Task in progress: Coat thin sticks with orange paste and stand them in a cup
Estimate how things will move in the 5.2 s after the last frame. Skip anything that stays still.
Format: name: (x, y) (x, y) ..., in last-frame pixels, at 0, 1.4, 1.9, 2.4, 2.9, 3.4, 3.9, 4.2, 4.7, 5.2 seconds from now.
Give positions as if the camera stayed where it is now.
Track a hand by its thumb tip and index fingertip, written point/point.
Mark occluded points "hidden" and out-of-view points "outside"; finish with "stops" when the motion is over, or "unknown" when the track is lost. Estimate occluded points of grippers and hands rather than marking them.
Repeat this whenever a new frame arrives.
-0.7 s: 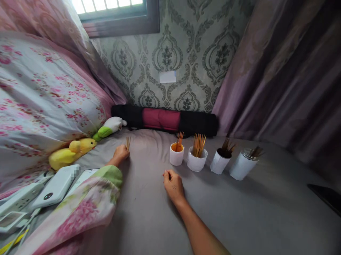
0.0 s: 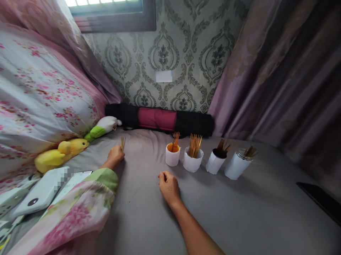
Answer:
thin gold stick: (123, 144) (124, 145) (124, 145) (128, 147) (132, 150) (137, 156) (145, 163) (146, 165) (152, 160) (161, 161)
right hand: (162, 173)/(158, 178) (162, 173)/(158, 178) (162, 173)/(158, 177) (162, 173)/(158, 177) (162, 174)/(158, 178) (162, 173)/(158, 177) (162, 171)/(159, 176) (162, 170)/(159, 175) (163, 169)/(161, 173) (168, 166)/(163, 170)

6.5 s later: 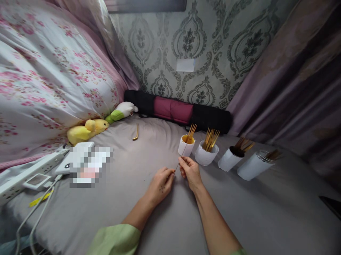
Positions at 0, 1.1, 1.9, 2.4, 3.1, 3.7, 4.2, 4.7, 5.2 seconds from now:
thin gold stick: (181, 156) (183, 157) (185, 160) (187, 160) (194, 151) (207, 136) (200, 130) (191, 131) (189, 133)
left hand: (174, 175)/(178, 175) (174, 173)/(176, 170) (173, 171)/(174, 170) (173, 172)/(173, 170) (168, 168)/(170, 167) (166, 166)/(167, 164) stops
right hand: (180, 158)/(179, 160) (181, 159)/(179, 161) (198, 151)/(193, 152) (207, 147)/(203, 149) (216, 133)/(213, 138) (228, 117)/(225, 123) (214, 110)/(212, 115) (197, 116)/(195, 119) (191, 119)/(189, 123)

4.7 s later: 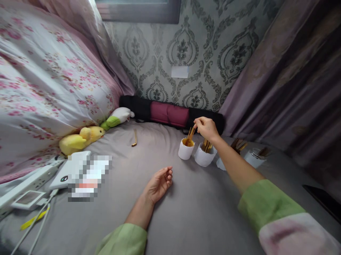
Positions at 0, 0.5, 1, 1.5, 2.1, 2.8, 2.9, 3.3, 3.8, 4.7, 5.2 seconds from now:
left hand: (169, 169)/(171, 168) (169, 169)/(171, 168) (169, 169)/(171, 168) (169, 169)/(171, 168) (169, 169)/(170, 168) (168, 169)/(170, 167) (168, 169)/(170, 168) (168, 169)/(170, 168) (168, 170)/(170, 168) (168, 168)/(170, 167) (158, 153)/(159, 152)
right hand: (196, 120)/(194, 123) (191, 123)/(188, 127) (189, 127)/(186, 131) (189, 127)/(187, 126) (189, 127)/(186, 126) (195, 131)/(192, 130) (196, 132)/(193, 132) (197, 137)/(193, 139) (188, 153)/(184, 158) (180, 163)/(176, 169) (180, 163)/(176, 170)

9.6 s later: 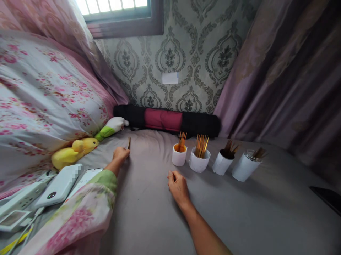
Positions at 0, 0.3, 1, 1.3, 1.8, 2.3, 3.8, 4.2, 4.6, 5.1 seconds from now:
thin gold stick: (129, 145) (129, 145) (130, 144) (132, 146) (140, 153) (150, 159) (170, 165) (171, 169) stops
left hand: (128, 152)/(128, 154) (128, 152)/(128, 153) (131, 149)/(131, 151) (135, 151)/(137, 151) (145, 160)/(146, 157) (157, 170)/(158, 168) (161, 188)/(167, 183) (160, 189)/(167, 185) (162, 187)/(167, 186) (163, 188)/(168, 187)
right hand: (170, 172)/(168, 179) (170, 172)/(168, 179) (170, 172)/(168, 179) (170, 172)/(168, 179) (170, 172)/(168, 179) (171, 171)/(168, 178) (173, 168)/(168, 171) stops

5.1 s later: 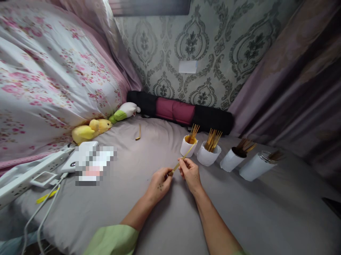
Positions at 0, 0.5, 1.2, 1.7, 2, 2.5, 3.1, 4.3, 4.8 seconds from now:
thin gold stick: (183, 158) (184, 159) (182, 163) (183, 163) (185, 162) (187, 161) (189, 159) (205, 132) (198, 135)
left hand: (172, 174)/(176, 174) (175, 178)/(177, 171) (173, 173)/(173, 169) (173, 173)/(173, 169) (173, 174)/(173, 170) (172, 173)/(172, 169) (170, 170)/(171, 168) (167, 166)/(169, 165) (167, 166)/(169, 165)
right hand: (181, 159)/(178, 161) (182, 159)/(180, 161) (181, 160)/(180, 163) (194, 154)/(190, 155) (200, 152)/(195, 153) (206, 150)/(202, 152) (211, 144)/(207, 148) (221, 117)/(218, 121) (207, 121)/(204, 125)

